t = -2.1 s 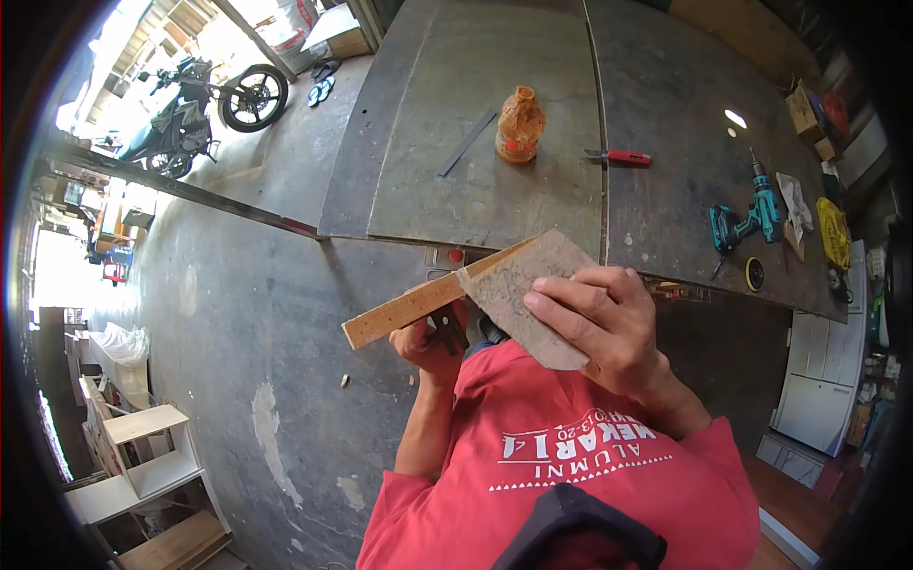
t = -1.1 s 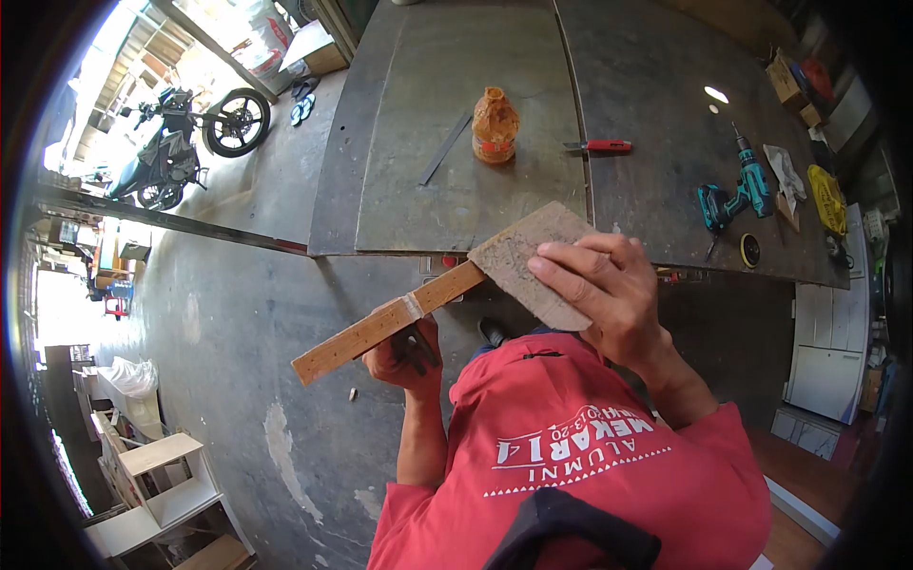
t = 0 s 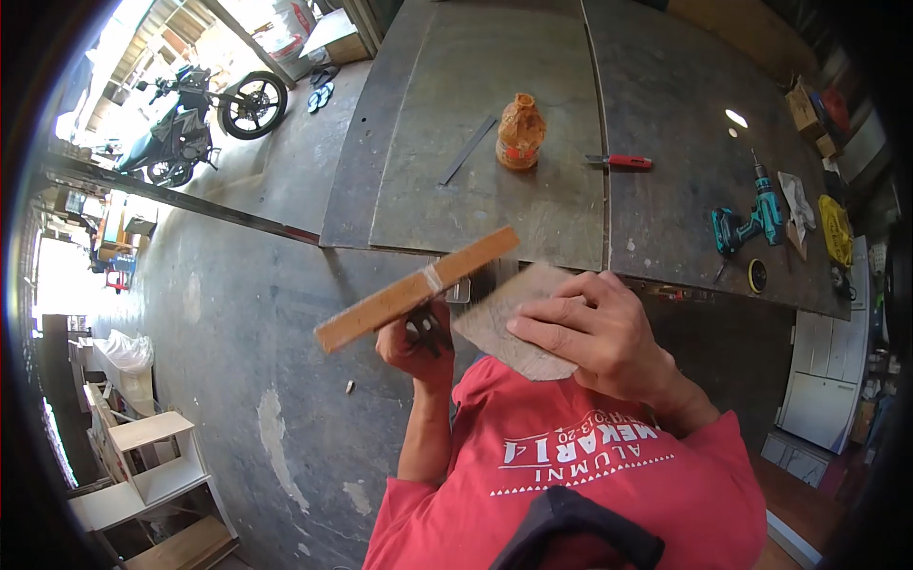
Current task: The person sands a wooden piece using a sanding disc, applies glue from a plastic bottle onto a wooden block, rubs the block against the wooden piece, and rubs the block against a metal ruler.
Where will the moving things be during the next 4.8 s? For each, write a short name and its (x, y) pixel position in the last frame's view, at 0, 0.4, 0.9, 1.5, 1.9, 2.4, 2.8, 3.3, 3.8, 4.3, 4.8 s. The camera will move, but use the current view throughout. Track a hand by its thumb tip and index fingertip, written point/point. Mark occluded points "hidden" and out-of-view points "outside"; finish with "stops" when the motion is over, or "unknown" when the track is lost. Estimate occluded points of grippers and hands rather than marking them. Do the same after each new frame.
wooden bar with black metal bracket: (429, 282) (449, 272) (465, 275) (457, 264) (492, 329) (487, 331) (475, 337) (477, 354) (477, 351) (478, 349) (484, 379)
flat brown glue-spreading block: (525, 319) (507, 318) (489, 332) (557, 351) (543, 303) (534, 307) (532, 297) (525, 283) (520, 290) (543, 300) (563, 302)
left hand: (424, 294)/(417, 292) (466, 293)/(447, 277) (469, 300)/(447, 286) (470, 305)/(456, 282) (479, 369)/(494, 313) (477, 369)/(492, 313) (461, 376)/(493, 317) (467, 381)/(497, 331) (465, 379)/(501, 329) (466, 384)/(499, 333) (473, 402)/(494, 356)
right hand: (554, 345)/(524, 325) (530, 351)/(510, 314) (510, 373)/(481, 340) (575, 386)/(567, 354) (563, 336)/(539, 311) (560, 338)/(535, 316) (559, 325)/(536, 305) (548, 317)/(524, 299) (544, 325)/(520, 308) (565, 334)/(542, 322) (575, 339)/(559, 327)

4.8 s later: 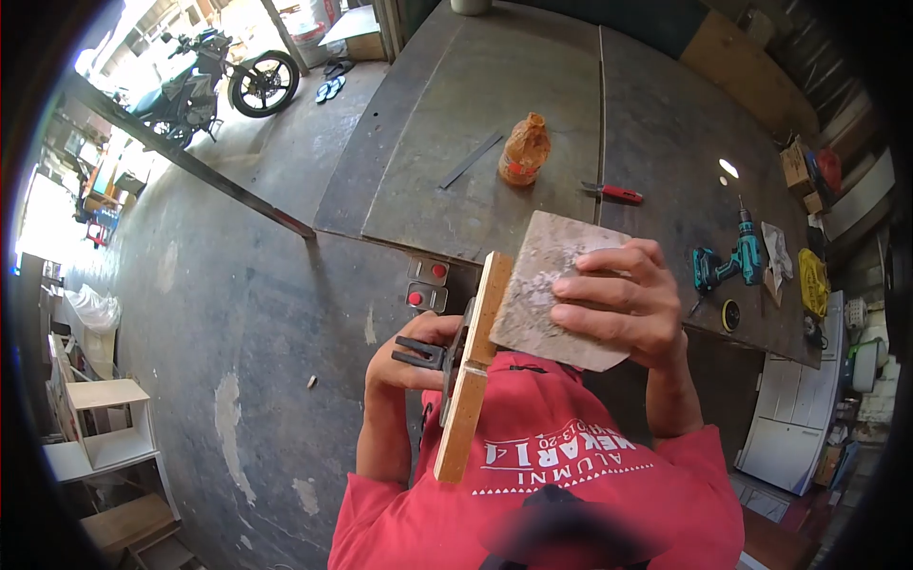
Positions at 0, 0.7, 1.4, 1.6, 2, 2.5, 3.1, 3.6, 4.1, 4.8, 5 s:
wooden bar with black metal bracket: (472, 366) (472, 381) (439, 342) (412, 273) (427, 293) (433, 308) (424, 301) (408, 284) (438, 314) (425, 294) (422, 292)
flat brown glue-spreading block: (565, 289) (538, 320) (560, 312) (586, 280) (536, 294) (512, 277) (534, 279) (508, 323) (504, 282) (508, 289) (509, 296)
left hand: (460, 387)/(484, 346) (464, 398)/(488, 355) (448, 369)/(456, 329) (446, 326)/(425, 291) (445, 292)/(431, 290) (441, 310)/(434, 298) (431, 301)/(425, 291) (425, 288)/(415, 284) (449, 313)/(440, 300) (402, 302)/(419, 293) (395, 301)/(417, 296)
right hand: (572, 326)/(561, 310) (549, 360)/(534, 351) (583, 327)/(560, 318) (607, 299)/(582, 281) (545, 331)/(532, 293) (529, 308)/(512, 273) (540, 314)/(524, 283) (522, 356)/(496, 332) (519, 312)/(496, 280) (521, 326)/(500, 292) (515, 337)/(491, 305)

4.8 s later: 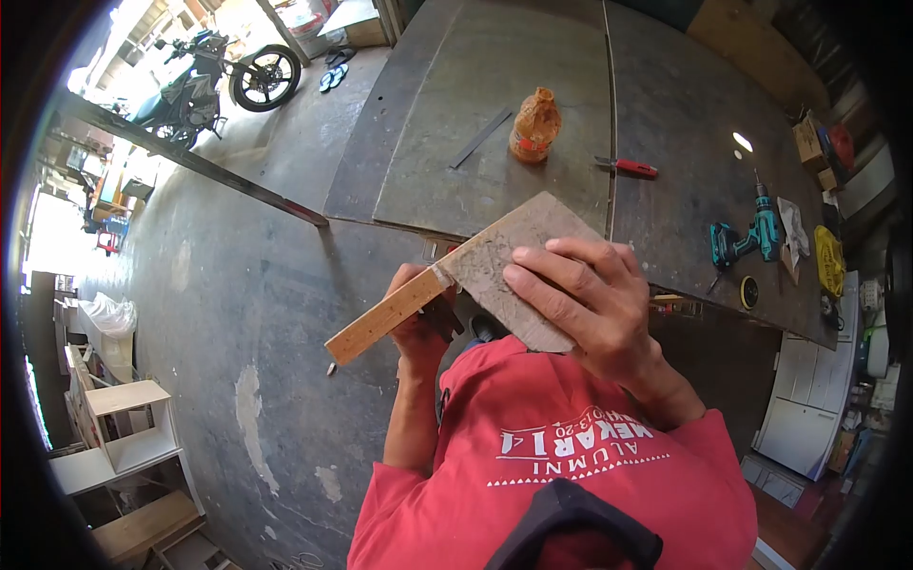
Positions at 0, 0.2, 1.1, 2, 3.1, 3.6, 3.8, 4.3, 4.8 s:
wooden bar with black metal bracket: (438, 276) (435, 274) (436, 246) (500, 215) (666, 230) stops
flat brown glue-spreading block: (524, 268) (524, 276) (549, 278) (653, 275) (781, 210) (724, 258) (680, 303) (665, 350) (651, 414)
orange plastic glue bottle: (534, 125) (534, 125) (534, 125) (534, 125) (534, 125) (534, 125) (536, 128) (538, 258) (504, 422)
left hand: (414, 285)/(432, 276) (407, 285)/(430, 278) (442, 265)/(437, 252) (508, 248)/(500, 235) (599, 191)/(593, 180) (536, 135)/(491, 98) (549, 139)/(519, 96) (577, 272)/(563, 237) (543, 437)/(502, 393)
right hand: (538, 307)/(515, 272) (532, 318)/(506, 286) (582, 304)/(552, 271) (655, 285)/(652, 250) (783, 219)/(783, 207) (744, 268)/(738, 256) (700, 312)/(692, 296) (681, 359)/(677, 339) (661, 417)/(653, 401)

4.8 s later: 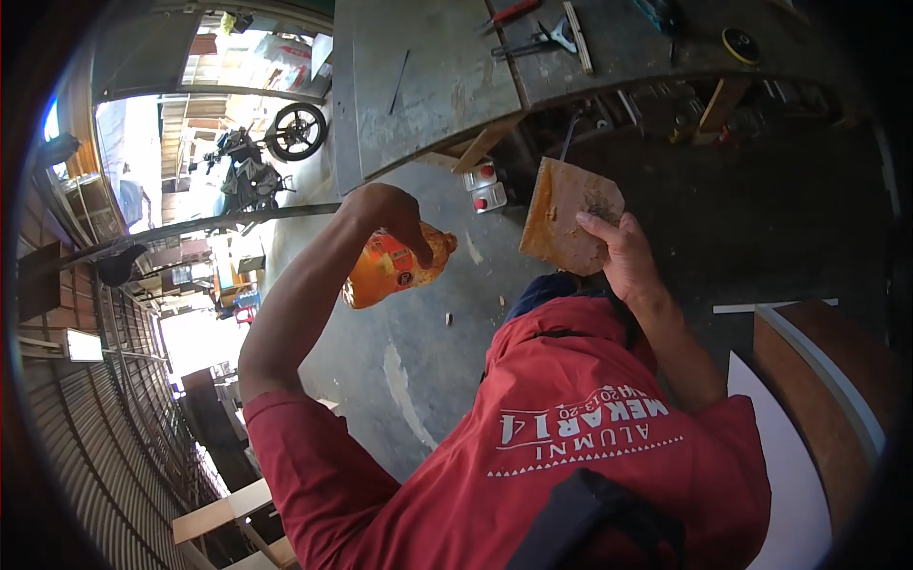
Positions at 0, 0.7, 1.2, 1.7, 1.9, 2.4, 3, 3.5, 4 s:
flat brown glue-spreading block: (572, 215) (431, 268) (373, 255) (362, 156) (365, 156) (352, 163) (345, 132) (337, 123) (327, 126)
orange plastic glue bottle: (395, 265) (339, 335) (321, 319) (319, 255) (321, 258) (306, 249) (298, 190) (291, 182) (281, 190)
left hand: (426, 270)/(402, 245) (350, 337)/(341, 317) (327, 311)/(321, 306) (320, 234)/(317, 243) (317, 235)/(317, 244) (303, 223)/(300, 230) (291, 180)/(297, 166) (284, 173)/(288, 155) (276, 180)/(282, 162)
right hand: (583, 215)/(574, 200) (432, 266)/(432, 249) (371, 248)/(372, 240) (358, 146)/(364, 149) (360, 147)/(370, 149) (349, 158)/(352, 163) (350, 128)/(346, 129) (349, 122)/(334, 121) (341, 125)/(324, 122)

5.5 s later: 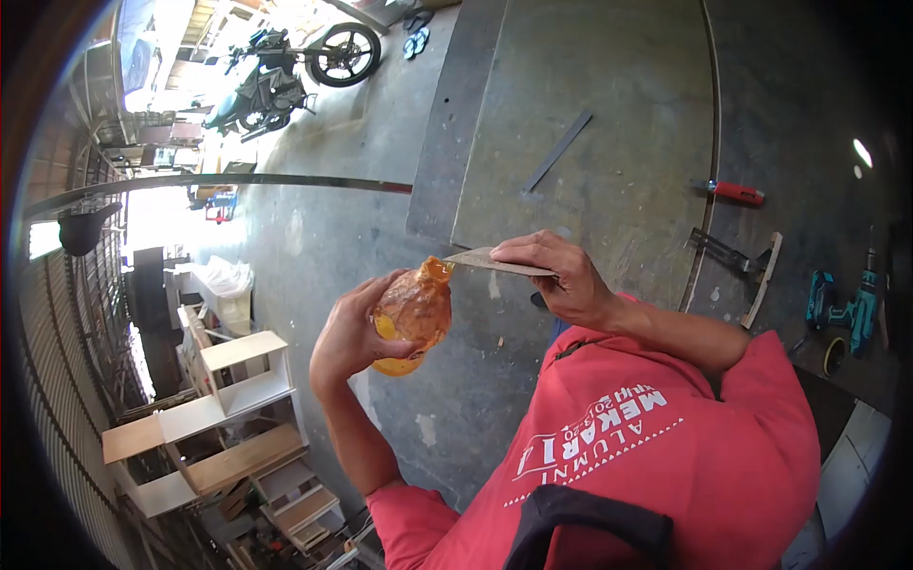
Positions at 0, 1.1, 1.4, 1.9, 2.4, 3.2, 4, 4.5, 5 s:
flat brown glue-spreading block: (499, 261) (699, 107) (699, 107) (686, 103) (523, 157) (495, 218) (479, 254) (477, 264) (482, 234)
orange plastic glue bottle: (409, 316) (581, 176) (569, 178) stops
thin dark ruler-like strip: (558, 151) (558, 151) (558, 151) (537, 144) (471, 251) (473, 333) (469, 337) (469, 339) (468, 332)
left hand: (419, 343)/(407, 273) (600, 209)/(564, 159) (553, 191)/(536, 160) (542, 165)/(532, 152) (458, 297)/(471, 226) (460, 383)/(465, 288) (463, 375)/(464, 298) (463, 376)/(465, 300) (462, 383)/(460, 300)
right hand: (529, 269)/(497, 254) (716, 116)/(718, 92) (716, 116)/(716, 97) (703, 111)/(706, 86) (555, 182)/(520, 162) (531, 252)/(490, 248) (519, 281)/(475, 283) (515, 288)/(473, 293) (520, 260)/(479, 262)

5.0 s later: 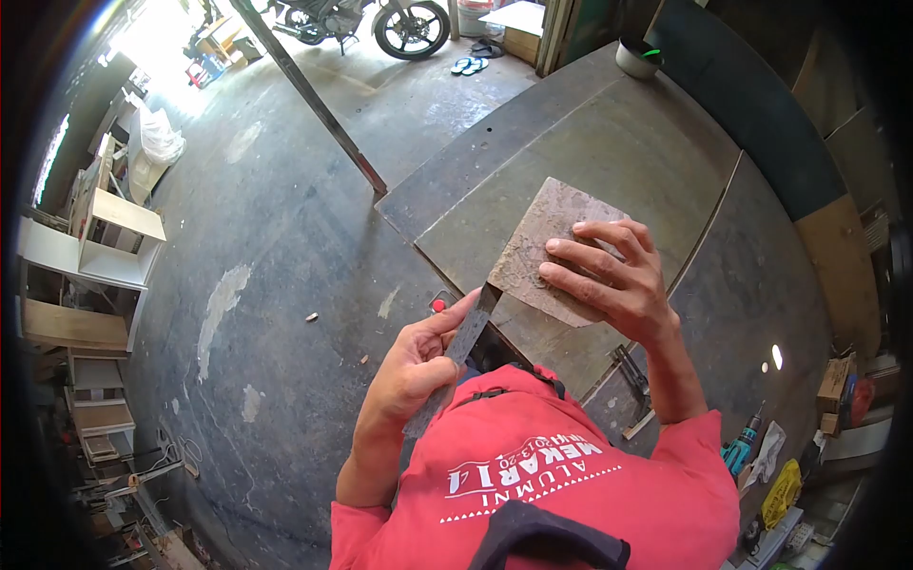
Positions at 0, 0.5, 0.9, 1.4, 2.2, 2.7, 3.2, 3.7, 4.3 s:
flat brown glue-spreading block: (561, 251) (558, 251) (559, 262) (563, 274) (527, 279) (536, 281) (534, 273) (539, 285) (515, 284)
thin dark ruler-like strip: (471, 325) (471, 330) (469, 334) (444, 311) (457, 341) (466, 340) (461, 319) (443, 280) (455, 323)
left hand: (451, 370)/(480, 293) (442, 383)/(479, 297) (436, 384)/(477, 300) (435, 357)/(455, 289) (462, 373)/(475, 305) (465, 388)/(485, 306) (439, 368)/(456, 304) (435, 324)/(436, 289) (442, 368)/(457, 305)
right hand: (569, 287)/(551, 270) (565, 290)/(549, 270) (563, 297)/(550, 278) (571, 303)/(554, 289) (543, 322)/(522, 302) (545, 319)/(529, 302) (544, 312)/(531, 291) (549, 316)/(528, 302) (523, 323)/(509, 302)

